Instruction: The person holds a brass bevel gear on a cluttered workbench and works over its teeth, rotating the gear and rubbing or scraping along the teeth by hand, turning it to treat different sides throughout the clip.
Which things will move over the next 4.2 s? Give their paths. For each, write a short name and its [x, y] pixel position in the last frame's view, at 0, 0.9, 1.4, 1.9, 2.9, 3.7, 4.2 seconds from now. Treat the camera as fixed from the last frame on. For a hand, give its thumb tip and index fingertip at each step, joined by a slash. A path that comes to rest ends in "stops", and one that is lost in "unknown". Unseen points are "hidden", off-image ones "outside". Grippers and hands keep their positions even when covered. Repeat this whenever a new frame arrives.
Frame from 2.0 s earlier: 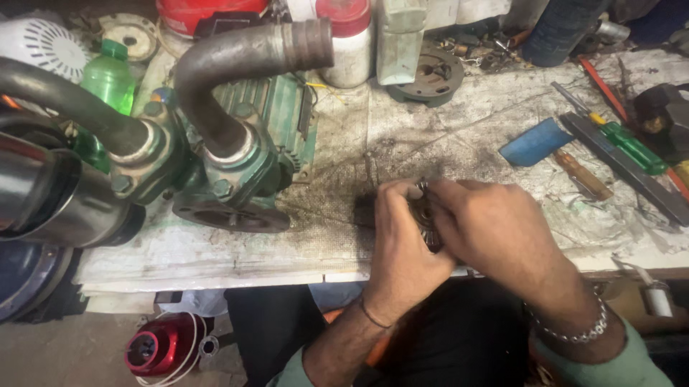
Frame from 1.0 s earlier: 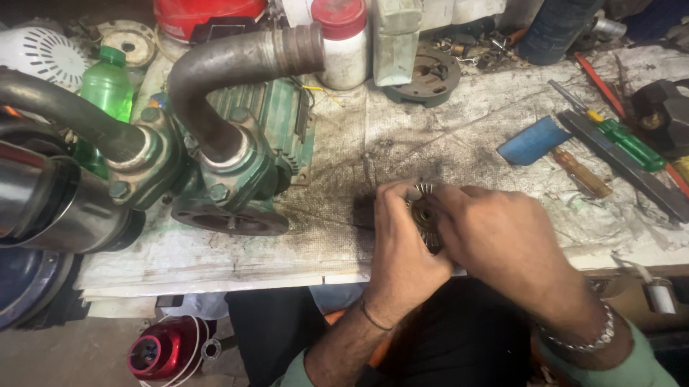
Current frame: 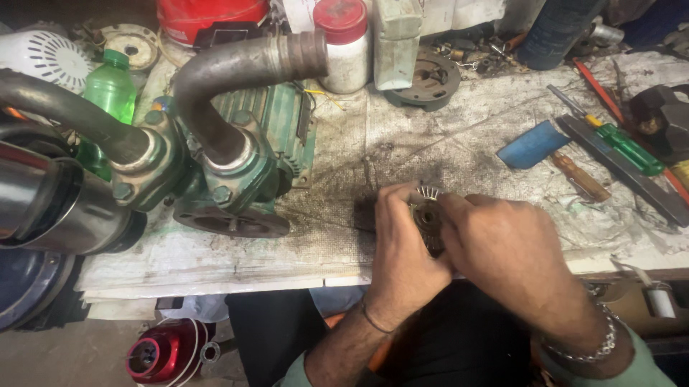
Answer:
right hand: [446, 220]/[451, 214] [444, 223]/[450, 215] [441, 217]/[450, 210] [440, 217]/[445, 206] [437, 217]/[436, 199] [443, 217]/[443, 204] [445, 221]/[453, 212]

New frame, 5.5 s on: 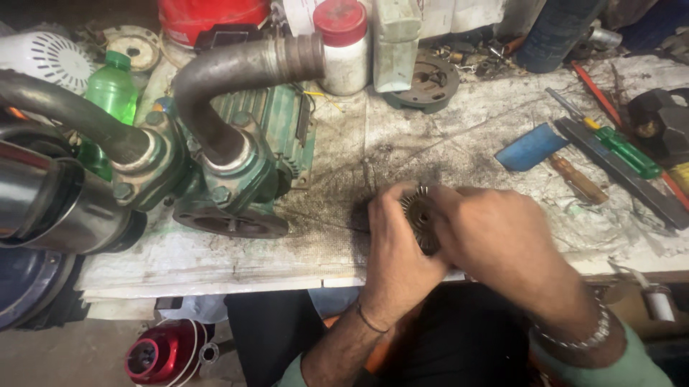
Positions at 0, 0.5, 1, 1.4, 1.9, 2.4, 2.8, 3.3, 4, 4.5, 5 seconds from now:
right hand: [441, 219]/[441, 203] [440, 217]/[440, 201] [443, 220]/[450, 213] [438, 218]/[449, 213] [441, 220]/[444, 208] [443, 225]/[449, 214] [442, 220]/[451, 212] [440, 222]/[440, 206] [440, 226]/[445, 214] [445, 224]/[447, 209] [436, 218]/[439, 205]

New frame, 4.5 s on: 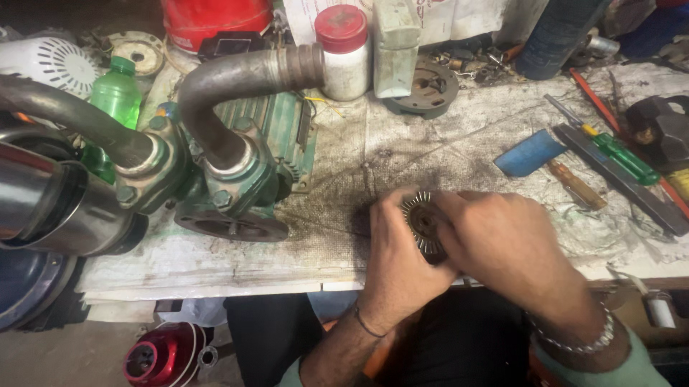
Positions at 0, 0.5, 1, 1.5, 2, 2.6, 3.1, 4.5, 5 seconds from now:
left hand: [465, 256]/[411, 190] [450, 247]/[414, 189] [464, 257]/[415, 188] [453, 249]/[419, 188] stops

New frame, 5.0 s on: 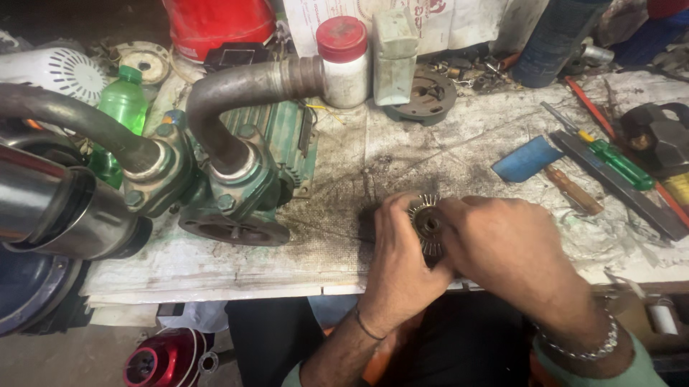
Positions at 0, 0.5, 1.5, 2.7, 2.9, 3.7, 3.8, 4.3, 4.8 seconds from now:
right hand: [449, 229]/[452, 219] [444, 223]/[450, 218] [447, 230]/[454, 220] [447, 226]/[454, 218] [433, 223]/[442, 218] [438, 226]/[446, 220] [444, 229]/[451, 223] [445, 226]/[450, 219] [436, 225]/[440, 216]

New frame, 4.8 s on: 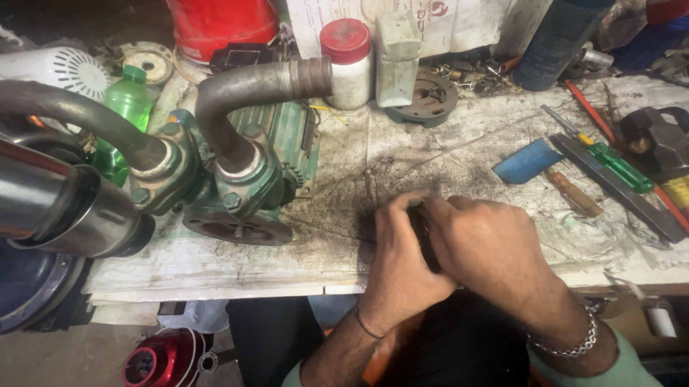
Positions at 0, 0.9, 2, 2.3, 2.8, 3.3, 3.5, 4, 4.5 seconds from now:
right hand: [436, 226]/[441, 218] [436, 224]/[442, 209] [444, 224]/[452, 220] [451, 227]/[458, 224] [450, 229]/[454, 223] [437, 222]/[441, 212] [450, 235]/[455, 228] [446, 233]/[451, 224] [439, 220]/[448, 218]

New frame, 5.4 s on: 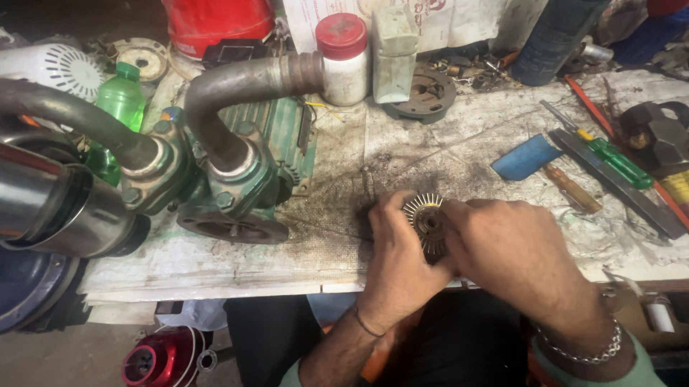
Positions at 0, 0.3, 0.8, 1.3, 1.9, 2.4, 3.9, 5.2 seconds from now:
right hand: [445, 232]/[453, 220] [444, 223]/[453, 220] [442, 223]/[451, 220] [435, 219]/[444, 215] [447, 231]/[450, 221] [440, 219]/[448, 215] [442, 222]/[444, 215] [429, 231]/[448, 213]

